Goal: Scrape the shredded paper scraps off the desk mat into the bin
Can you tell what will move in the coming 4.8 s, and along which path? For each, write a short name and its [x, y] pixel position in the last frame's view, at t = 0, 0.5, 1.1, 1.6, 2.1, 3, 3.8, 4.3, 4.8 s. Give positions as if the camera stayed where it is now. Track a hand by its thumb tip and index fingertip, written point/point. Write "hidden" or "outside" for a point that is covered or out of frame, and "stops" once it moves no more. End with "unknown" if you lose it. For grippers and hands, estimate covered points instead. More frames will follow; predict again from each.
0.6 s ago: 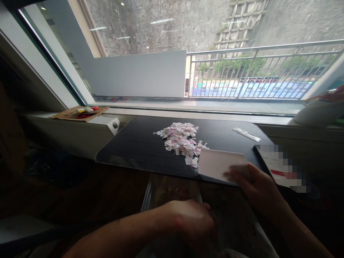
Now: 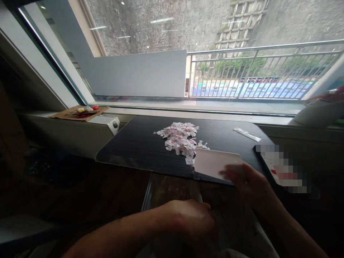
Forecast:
pale pink plastic scraper card: [218, 165] [221, 166] [218, 164] [210, 164] [218, 166] [221, 160] [235, 164] [241, 164] [240, 171]
clear plastic container: [173, 215] [178, 220] [178, 220] [178, 220] [176, 219] [164, 217] [161, 215] [160, 216] [156, 216]
left hand: [206, 251]/[208, 245] [213, 257]/[212, 249] [207, 248]/[213, 248] [209, 248]/[213, 248] [211, 249]/[211, 241] [189, 236]/[195, 240] [186, 237]/[194, 237] [185, 235]/[193, 238] [176, 240]/[185, 236]
right hand: [226, 170]/[225, 168] [228, 171]/[227, 171] [223, 169]/[222, 169] [216, 168]/[218, 168] [227, 171]/[224, 170] [227, 164]/[228, 164] [242, 169]/[240, 167] [251, 170]/[249, 169] [252, 174]/[248, 175]

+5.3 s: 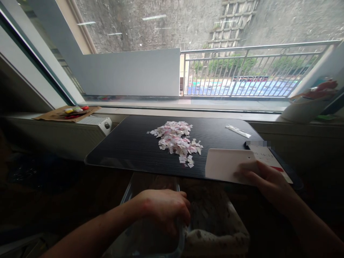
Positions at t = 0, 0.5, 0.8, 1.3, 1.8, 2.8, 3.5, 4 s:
pale pink plastic scraper card: [231, 166] [225, 162] [226, 161] [228, 160] [240, 163] [219, 155] [222, 159] [222, 164]
right hand: [238, 168]/[238, 168] [228, 165]/[230, 165] [233, 164]/[232, 165] [238, 163]/[237, 165] [249, 167]/[247, 166] [225, 160]/[225, 161] [230, 163]/[229, 163] [230, 168]/[230, 167]

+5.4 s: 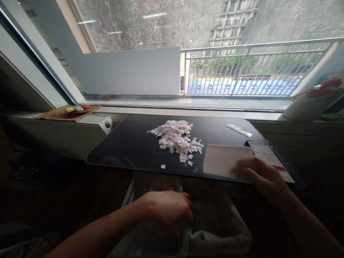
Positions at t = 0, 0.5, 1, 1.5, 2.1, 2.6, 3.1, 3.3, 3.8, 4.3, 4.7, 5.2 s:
pale pink plastic scraper card: [228, 162] [219, 163] [219, 161] [176, 155] [183, 157] [189, 155] [185, 155] [182, 159] [184, 160] [212, 154] [219, 161] [222, 159]
clear plastic container: [153, 216] [171, 216] [175, 217] [139, 214] [112, 219] [115, 218] [115, 218] [114, 218] [115, 218] [137, 214] [149, 215] [154, 215]
left hand: [174, 239]/[186, 231] [201, 255]/[207, 248] [209, 255]/[209, 247] [155, 255]/[163, 247] [136, 239]/[143, 234] [141, 234]/[148, 230] [141, 233]/[146, 231] [140, 233]/[146, 230] [140, 232]/[143, 229] [160, 241]/[171, 233] [170, 243]/[183, 235] [179, 237]/[186, 236]
right hand: [235, 165]/[235, 164] [227, 167]/[227, 166] [225, 166]/[226, 165] [183, 158]/[180, 159] [186, 158]/[186, 159] [192, 159]/[192, 158] [187, 159]/[189, 158] [185, 161]/[187, 162] [187, 164]/[189, 165] [219, 158]/[217, 159] [226, 163]/[224, 163] [228, 163]/[227, 162]

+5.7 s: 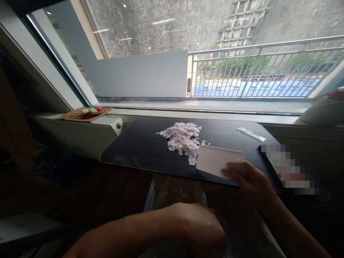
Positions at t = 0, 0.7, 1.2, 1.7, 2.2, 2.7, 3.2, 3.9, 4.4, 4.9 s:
pale pink plastic scraper card: [220, 162] [217, 165] [210, 169] [209, 168] [225, 156] [231, 158] [230, 164] [239, 167] [229, 160] [223, 163]
clear plastic container: [177, 217] [179, 218] [180, 219] [180, 219] [178, 218] [170, 217] [167, 218] [159, 217] [171, 219] [181, 222]
left hand: outside/[208, 255] outside/[211, 257] outside outside/[209, 256] outside [195, 251]/[203, 252] outside/[202, 251] [180, 255]/[190, 248] outside outside
right hand: [225, 169]/[227, 169] [224, 171]/[223, 171] [216, 172]/[215, 170] [213, 173]/[213, 172] [228, 163]/[229, 162] [236, 165]/[236, 164] [240, 170]/[239, 169] [247, 170]/[246, 169] [235, 165]/[236, 166] [230, 166]/[230, 166]

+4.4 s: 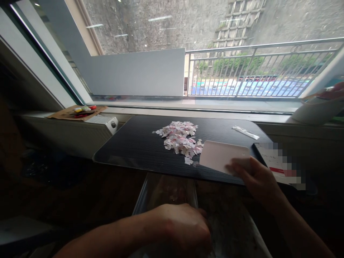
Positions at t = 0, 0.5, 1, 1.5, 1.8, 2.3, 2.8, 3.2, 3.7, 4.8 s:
pale pink plastic scraper card: [224, 158] [218, 161] [212, 165] [212, 165] [195, 161] [217, 152] [217, 157] [211, 155] [216, 161] [215, 163]
clear plastic container: [167, 219] [177, 221] [179, 220] [179, 220] [179, 220] [171, 218] [165, 218] [164, 218] [163, 218] [151, 219]
left hand: outside/[198, 257] outside outside outside outside outside [192, 248]/[201, 250] [193, 254]/[199, 249] outside/[199, 247] [175, 247]/[182, 239]
right hand: [229, 163]/[231, 164] [224, 164]/[225, 164] [218, 170]/[218, 169] [219, 169]/[218, 169] [200, 165]/[200, 165] [222, 157]/[222, 156] [225, 162]/[224, 160] [216, 161]/[215, 158] [225, 163]/[224, 162] [226, 166]/[225, 164]

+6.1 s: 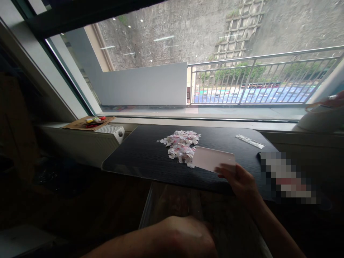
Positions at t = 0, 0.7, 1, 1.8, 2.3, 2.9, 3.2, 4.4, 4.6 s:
pale pink plastic scraper card: [214, 161] [214, 164] [213, 162] [213, 163] [214, 165] [220, 167] [215, 170] [217, 167] [217, 166]
clear plastic container: [171, 226] [172, 229] [172, 230] [172, 231] [173, 232] [172, 230] [173, 231] [160, 230] [164, 230]
right hand: [219, 168]/[218, 165] [220, 170]/[221, 167] [219, 168]/[219, 166] [221, 169]/[221, 167] [221, 171]/[221, 169] [227, 174]/[227, 171] [221, 177]/[222, 174] [227, 173]/[227, 172] [226, 173]/[225, 171]

